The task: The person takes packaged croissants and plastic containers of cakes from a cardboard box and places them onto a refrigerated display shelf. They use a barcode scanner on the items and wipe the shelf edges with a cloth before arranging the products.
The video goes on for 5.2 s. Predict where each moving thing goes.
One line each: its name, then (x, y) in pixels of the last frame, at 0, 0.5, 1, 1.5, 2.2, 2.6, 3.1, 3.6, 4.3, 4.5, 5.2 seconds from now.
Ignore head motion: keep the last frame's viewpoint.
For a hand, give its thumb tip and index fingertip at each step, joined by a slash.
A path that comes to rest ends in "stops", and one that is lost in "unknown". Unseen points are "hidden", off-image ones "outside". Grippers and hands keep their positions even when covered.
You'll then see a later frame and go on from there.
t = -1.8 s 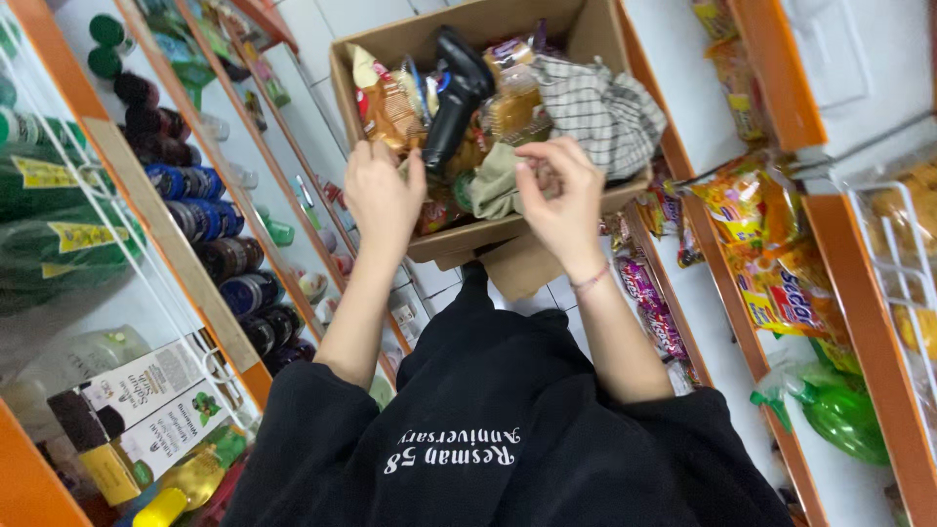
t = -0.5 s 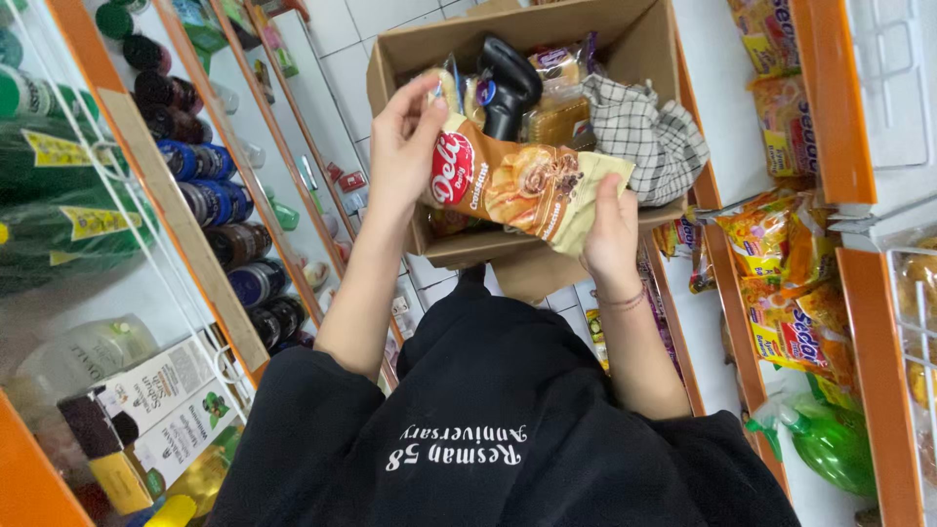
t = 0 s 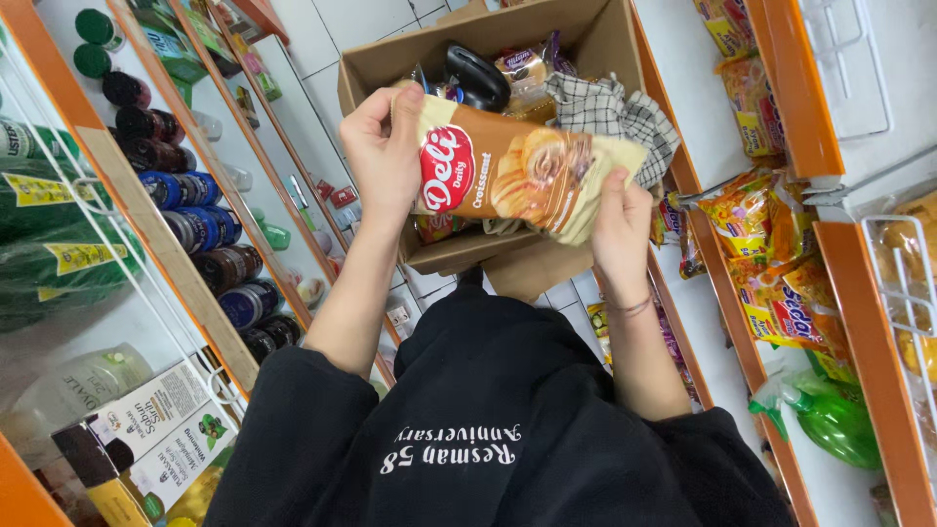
brown Mochaccino croissant packet: (520, 171) (539, 173) (533, 171) (654, 202) (917, 308) outside outside outside hidden outside outside
left hand: (413, 88)/(426, 104) (437, 149)/(448, 157) (414, 125)/(428, 135) (575, 150)/(569, 149) (779, 324)/(844, 187) (862, 417)/(841, 329) outside outside outside outside outside
right hand: (618, 167)/(579, 166) (637, 165)/(596, 170) (626, 183)/(605, 222) (642, 213)/(748, 180) (747, 277)/(781, 234) (847, 411)/(898, 362) outside outside outside outside outside

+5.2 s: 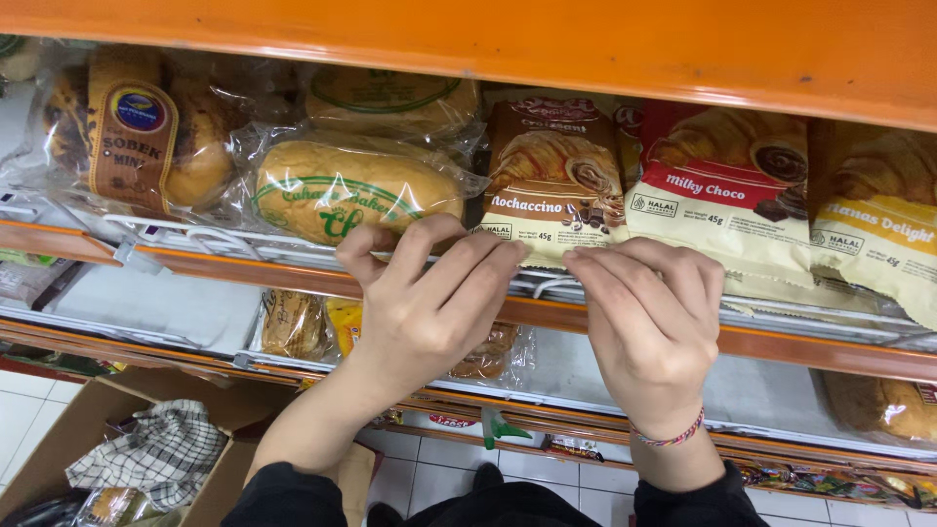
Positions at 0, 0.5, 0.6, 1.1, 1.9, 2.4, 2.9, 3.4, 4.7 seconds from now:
red Milky Choco croissant packet: (722, 173) (722, 173) (722, 173) (722, 173) (700, 167) (701, 163) (677, 158) (655, 164) hidden
yellow Nanas Delight croissant packet: (878, 202) (878, 202) (878, 202) (878, 202) (878, 202) (878, 202) (869, 181) (839, 191) hidden
left hand: (504, 263)/(513, 246) (513, 274)/(515, 245) (517, 275)/(514, 243) (548, 297)/(562, 255) (600, 320)/(603, 242) (611, 327)/(626, 264) (620, 324)/(637, 267) (623, 332)/(631, 272) (122, 486)/(83, 471)
right hand: (588, 271)/(579, 258) (576, 277)/(572, 252) (584, 280)/(577, 256) (716, 280)/(708, 259) (741, 281)/(735, 271) (801, 292)/(813, 271) (785, 251)/(793, 252) (773, 282)/(786, 282) (122, 437)/(95, 424)

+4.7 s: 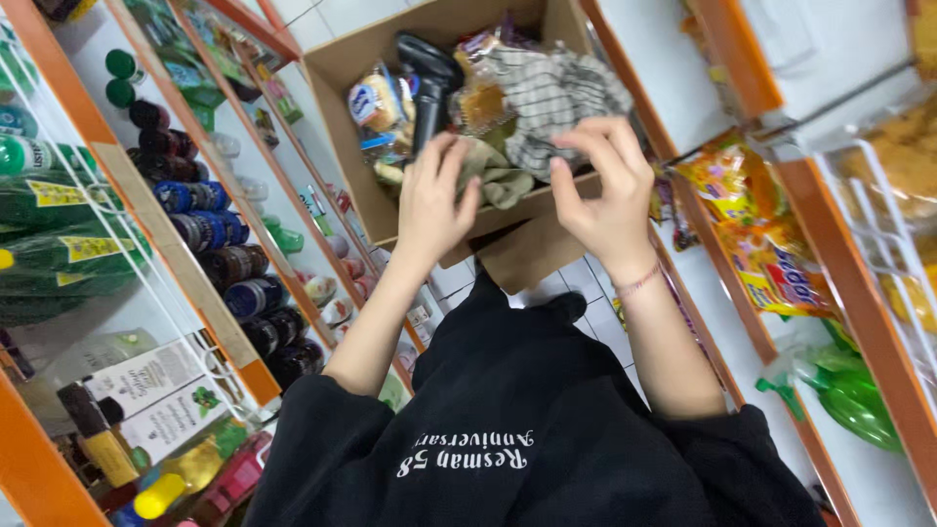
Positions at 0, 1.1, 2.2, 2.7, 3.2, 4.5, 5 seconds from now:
checkered cloth: (556, 100) (532, 44) outside stops
pale green cloth: (492, 173) (442, 178) (349, 149) (455, 61) (559, 140) (532, 123) (512, 63)
clear container of green cake: hidden (481, 119) (470, 153) (506, 99) (549, 101) (581, 67) (565, 119)
left hand: (476, 181)/(469, 141) (426, 181)/(420, 150) (322, 139)/(342, 123) (485, 94)/(441, 13) (532, 195)/(554, 127) (533, 163)/(553, 119) (551, 119)/(549, 53)
right hand: (556, 161)/(561, 132) (564, 78)/(569, 32) (486, 167)/(499, 140) (489, 147)/(503, 74) (611, 107)/(585, 57) (645, 118)/(573, 33) (577, 142)/(538, 94)

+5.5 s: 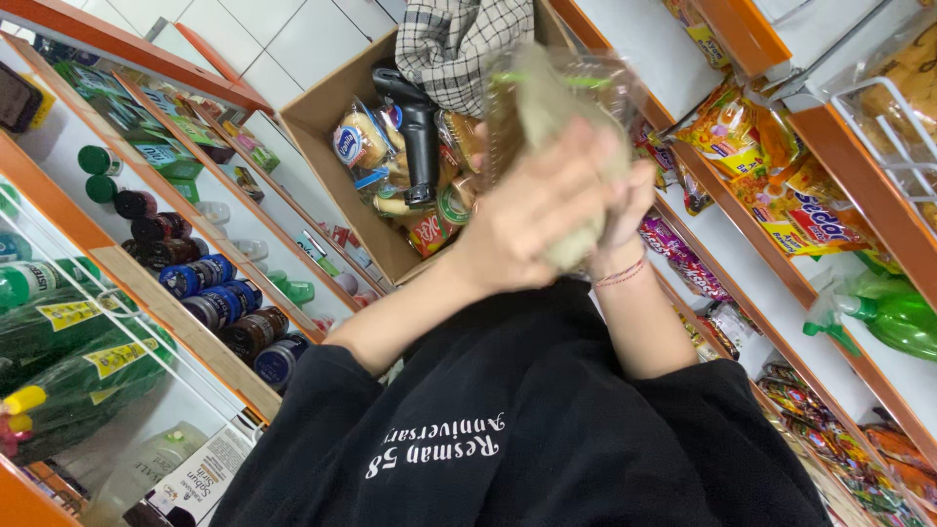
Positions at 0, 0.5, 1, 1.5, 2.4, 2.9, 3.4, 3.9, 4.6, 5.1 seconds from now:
black barcode scanner: (414, 123) (414, 123) (414, 123) (414, 123) (414, 123) (414, 123) (414, 123) (414, 123) (414, 123) (390, 140)
checkered cloth: (461, 48) (461, 48) (504, 24) (585, 78) (485, 141) (589, 202) (606, 186) (465, 37) (530, 167) (530, 167)
pale green cloth: (564, 146) (511, 176) (511, 190) hidden hidden hidden hidden hidden hidden hidden
clear container of green cake: (564, 132) (683, 124) (642, 169) (562, 225) (622, 135) (587, 87) (598, 85) (578, 180) (504, 142) (514, 124)
left hand: (588, 235)/(616, 182) (529, 192)/(523, 148) (491, 98)/(471, 46) (557, 171)/(572, 100) (480, 190)/(490, 152) (579, 291)/(591, 205) (591, 275)/(633, 202) (490, 87)/(474, 59) (438, 179)/(426, 149) (408, 188)/(364, 147)
right hand: (629, 172)/(556, 103) (769, 137)/(727, 85) (718, 171)/(684, 130) (622, 175)/(597, 133) (692, 149)/(656, 109) (638, 164)/(584, 122) (632, 142)/(584, 105) (640, 161)/(599, 136) (602, 140)/(549, 125) (573, 141)/(568, 99)

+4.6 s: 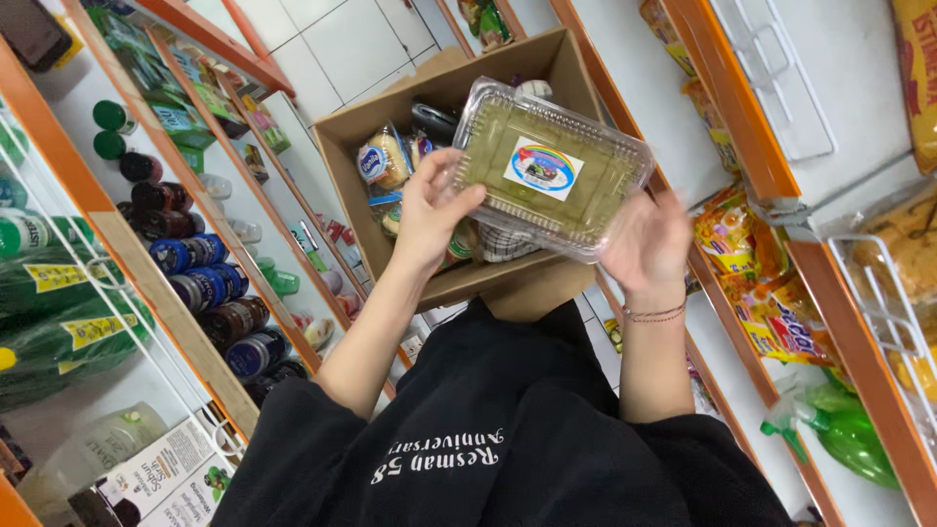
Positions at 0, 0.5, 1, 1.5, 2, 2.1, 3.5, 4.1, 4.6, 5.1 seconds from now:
black barcode scanner: (435, 120) (435, 137) (501, 216) (525, 233) (461, 122) (477, 120) (451, 110) stops
clear container of green cake: (548, 167) (559, 152) (565, 130) (562, 128) (609, 140) (610, 150) (891, 520) outside outside outside
left hand: (475, 185)/(470, 154) (440, 186)/(407, 136) (505, 277)/(490, 217) (522, 295)/(515, 244) (472, 175)/(436, 114) (483, 167)/(452, 113) (810, 493)/(866, 405) outside/(918, 488) outside outside
right hand: (642, 189)/(593, 162) (612, 182)/(616, 143) (616, 163)/(617, 125) (618, 162)/(618, 119) (656, 183)/(671, 145) (655, 192)/(669, 153) outside/(871, 507) outside outside outside

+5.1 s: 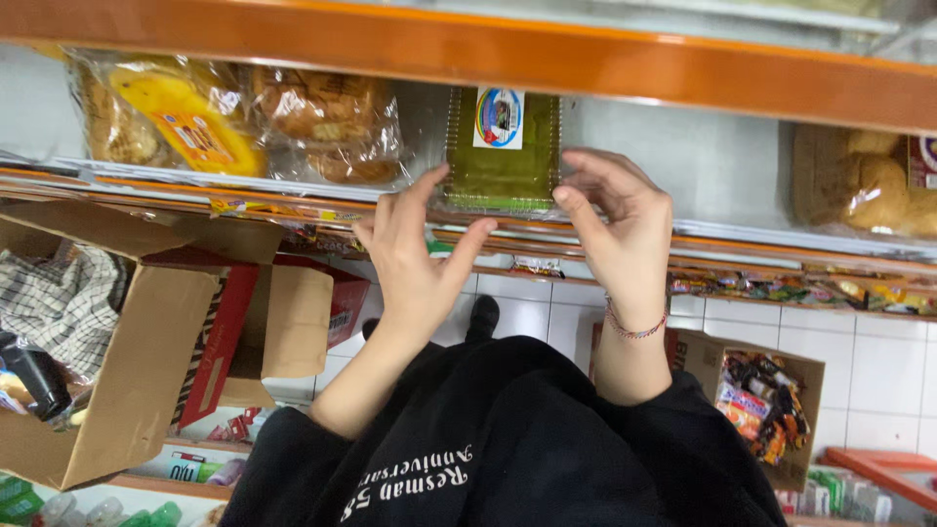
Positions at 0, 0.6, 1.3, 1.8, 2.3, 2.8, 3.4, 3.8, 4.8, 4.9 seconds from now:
checkered cloth: (61, 305) (61, 305) (61, 305) (61, 305) (61, 305) (69, 268) (110, 306) (108, 311) (90, 295) (90, 295)
clear container of green cake: (504, 143) (496, 132) (495, 132) (460, 136) stops
clear container of orange-brown cake: hidden hidden hidden hidden hidden hidden (41, 273) (15, 277) (130, 220) (185, 227)
left hand: (491, 224)/(440, 169) (485, 203)/(453, 163) (485, 208)/(451, 166) (462, 247)/(437, 199) (237, 292)/(183, 253) (102, 313)/(44, 289) (40, 302)/(2, 302) (30, 305)/(6, 309) (93, 330)/(38, 250) (140, 337)/(95, 250)
right hand: (561, 189)/(568, 154) (549, 189)/(551, 152) (544, 194)/(547, 168) (558, 169)/(568, 164) (250, 255)/(259, 248) (49, 283)/(26, 272) (94, 283)/(106, 278) (92, 286)/(97, 278) (189, 298)/(205, 204) (240, 311)/(262, 216)

